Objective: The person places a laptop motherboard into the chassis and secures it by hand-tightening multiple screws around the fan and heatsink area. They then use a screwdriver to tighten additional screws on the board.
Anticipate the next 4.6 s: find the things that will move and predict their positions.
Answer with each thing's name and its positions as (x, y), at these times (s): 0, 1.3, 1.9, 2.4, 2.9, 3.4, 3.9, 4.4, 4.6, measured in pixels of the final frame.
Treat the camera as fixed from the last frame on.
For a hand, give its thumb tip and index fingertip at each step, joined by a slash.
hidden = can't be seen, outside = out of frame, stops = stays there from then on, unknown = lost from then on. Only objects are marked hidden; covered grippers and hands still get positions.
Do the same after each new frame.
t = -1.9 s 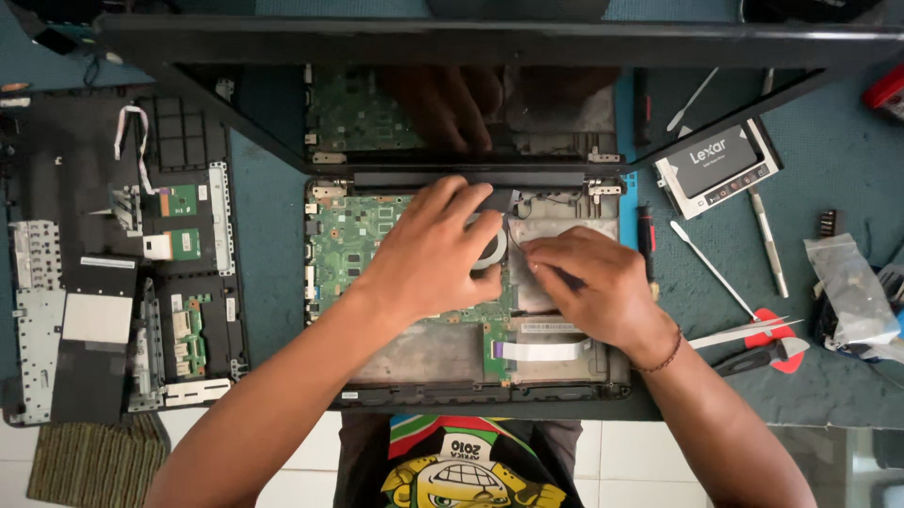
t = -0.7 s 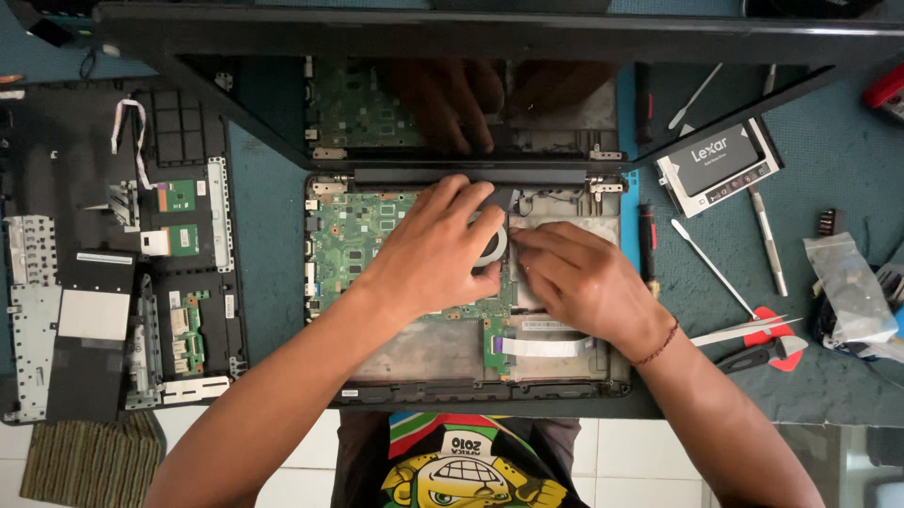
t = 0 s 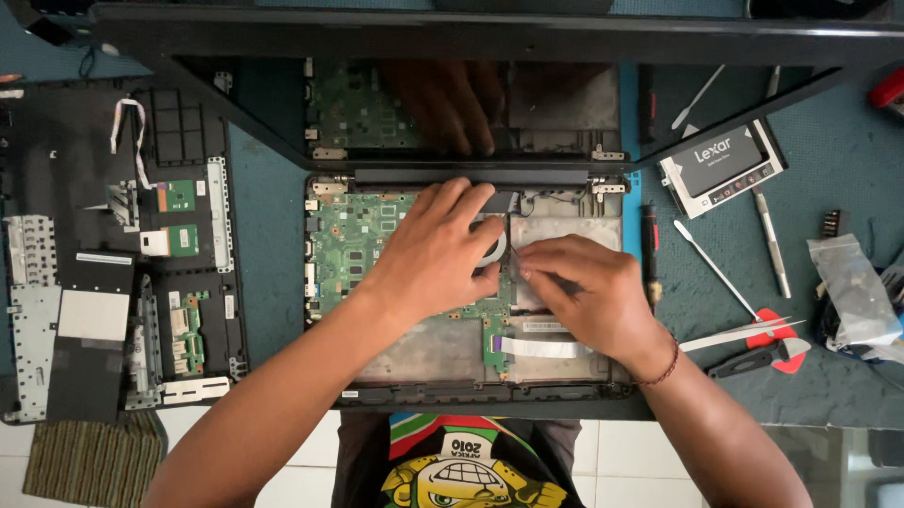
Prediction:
thin black cable: (513, 251) (504, 262) (491, 270) (491, 270) (491, 269) (494, 269) (502, 263) (503, 259) (506, 257)
left hand: (496, 257)/(493, 224) (502, 294)/(479, 287) (477, 279)/(467, 288) (480, 279)/(468, 286) (475, 277)/(471, 282) (478, 284)/(467, 287) (471, 268)/(459, 276) (486, 284)/(489, 287) (491, 284)/(483, 297)
right hand: (523, 267)/(519, 268) (514, 268)/(511, 266) (491, 277)/(486, 280) (504, 266)/(504, 268) (496, 270)/(501, 273) (506, 265)/(500, 273) (507, 259)/(505, 254) stops

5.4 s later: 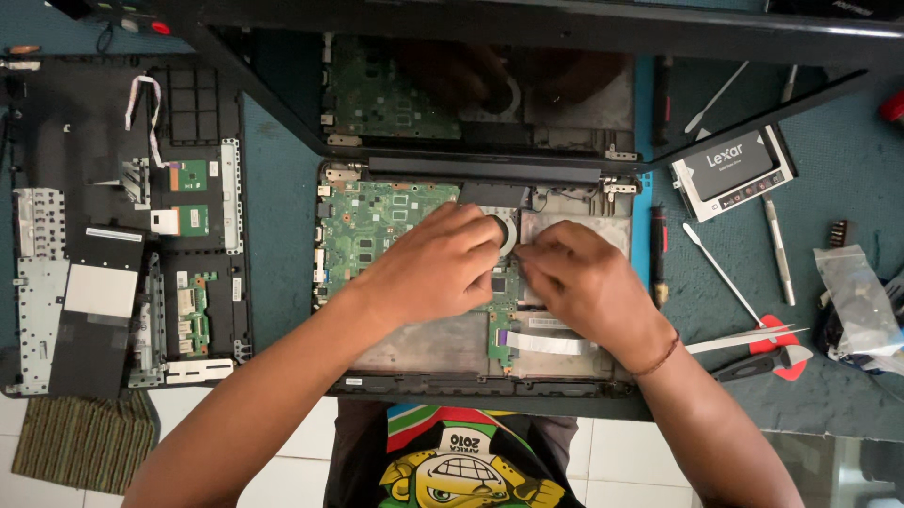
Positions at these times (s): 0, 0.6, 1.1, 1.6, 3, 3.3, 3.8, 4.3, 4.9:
thin black cable: (514, 251) (509, 256) (495, 261) (502, 261) (506, 255) (505, 255) (505, 257) (506, 258) (520, 246)
left hand: (484, 262)/(481, 269) (494, 269)/(492, 270) (477, 297)/(470, 281) (501, 312)/(486, 275) (491, 316)/(505, 296) (493, 315)/(506, 294) (502, 318)/(504, 297) (500, 314)/(504, 299) (510, 312)/(508, 302)
right hand: (526, 256)/(521, 260) (507, 261)/(511, 250) (509, 260)/(501, 266) (516, 252)/(514, 262) (521, 248)/(510, 252) (519, 252)/(509, 252) (522, 250)/(514, 258) (521, 248)/(515, 261) (529, 250)/(531, 249)

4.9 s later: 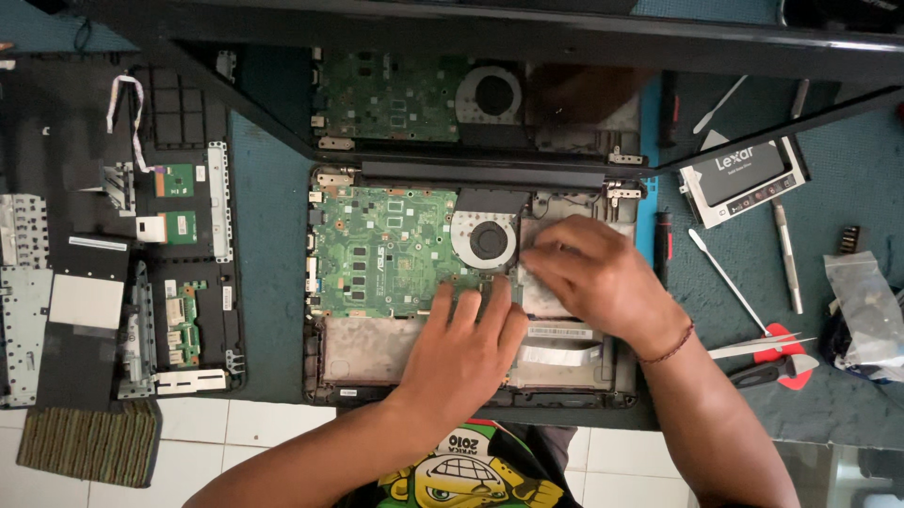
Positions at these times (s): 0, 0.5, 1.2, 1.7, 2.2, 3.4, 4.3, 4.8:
left hand: (508, 323)/(506, 313) (502, 322)/(503, 320) (490, 303)/(487, 292) (483, 297)/(497, 286) (484, 301)/(491, 290) (492, 292)/(482, 295) (498, 299)/(486, 287) (506, 301)/(504, 275)
right hand: (527, 261)/(530, 259) (517, 274)/(517, 274) (514, 270)/(512, 272) (511, 269)/(513, 269) (528, 260)/(509, 261) (535, 257)/(512, 261) (523, 260)/(518, 269) (533, 271)/(519, 274)

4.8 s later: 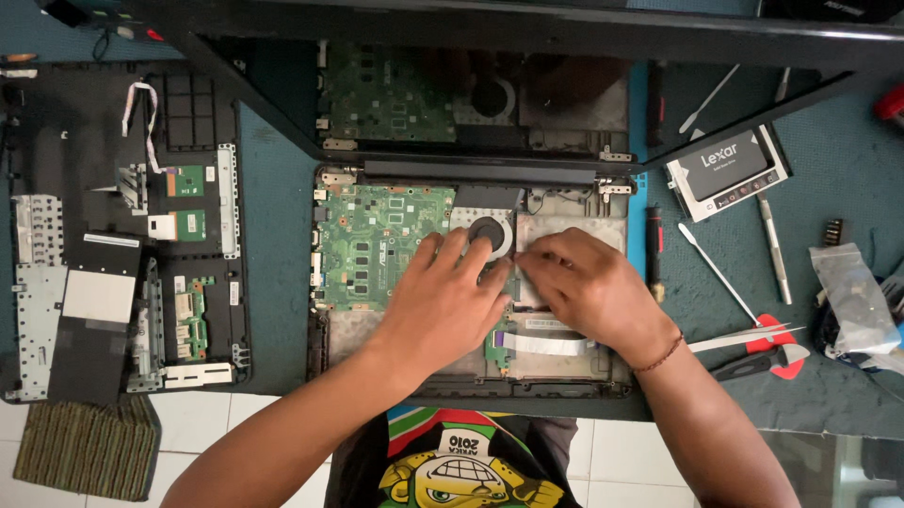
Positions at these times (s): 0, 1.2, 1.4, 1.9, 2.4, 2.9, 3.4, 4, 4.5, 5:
thin black cable: (514, 255) (536, 199) (548, 196) (548, 198) (555, 201) (561, 195) (560, 194) (549, 204) (545, 205) (542, 203)
left hand: (504, 291)/(502, 267) (494, 285)/(491, 260) (529, 230)/(516, 233) (535, 219)/(527, 207) (540, 222)/(531, 224) (556, 266)/(536, 212) (545, 273)/(531, 226) (561, 285)/(536, 214) (541, 270)/(528, 216) (540, 272)/(528, 220)
right hand: (529, 260)/(517, 264) (578, 208)/(578, 195) (568, 211)/(561, 213) (568, 219)/(548, 211) (571, 216)/(560, 215) (606, 205)/(597, 199) (616, 204)/(608, 195) (569, 224)/(557, 222) (560, 228)/(549, 224) (560, 225)/(545, 216)

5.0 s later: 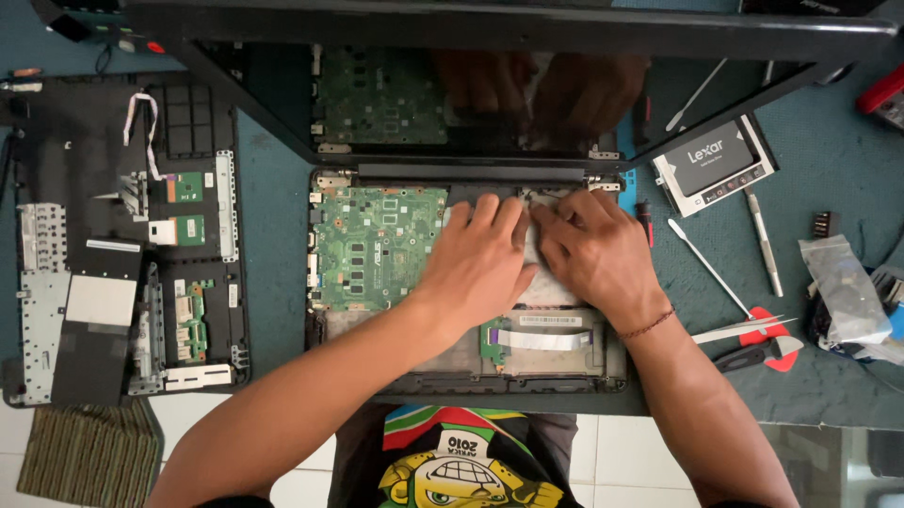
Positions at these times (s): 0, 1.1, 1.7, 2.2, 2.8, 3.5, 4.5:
left hand: (531, 268)/(517, 218) (518, 265)/(511, 223) (483, 244)/(482, 191) (486, 241)/(493, 201) (487, 238)/(502, 206) (486, 236)/(500, 208) (481, 242)/(499, 208)
right hand: (549, 222)/(534, 214) (535, 221)/(532, 221) (528, 213)/(522, 209) (527, 219)/(520, 216) (529, 220)/(526, 217) (526, 228)/(525, 219) (525, 209)/(525, 206)

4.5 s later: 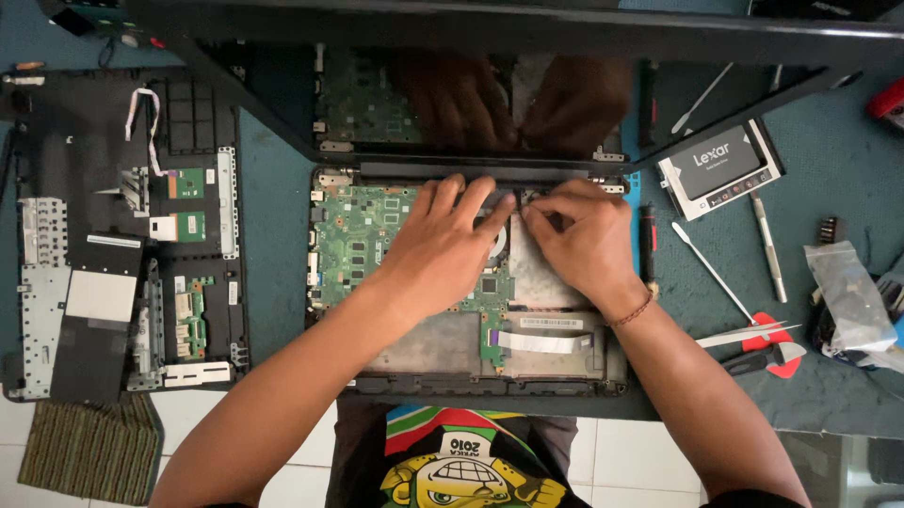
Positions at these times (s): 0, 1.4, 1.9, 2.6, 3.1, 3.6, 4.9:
black and red screwdriver: (648, 246) (648, 246) (648, 246) (648, 246) (648, 246) (648, 246) (650, 299)
left hand: (483, 243)/(502, 208) (399, 315)/(400, 280) (457, 318)/(450, 281) (420, 319)/(418, 286) (358, 316)/(339, 281) (398, 316)/(379, 283) (630, 356)/(633, 322)
right hand: (528, 210)/(528, 207) (487, 301)/(478, 268) (477, 260)/(474, 248) (501, 276)/(498, 245) (505, 312)/(518, 286) (597, 286)/(605, 284) (629, 343)/(607, 335)

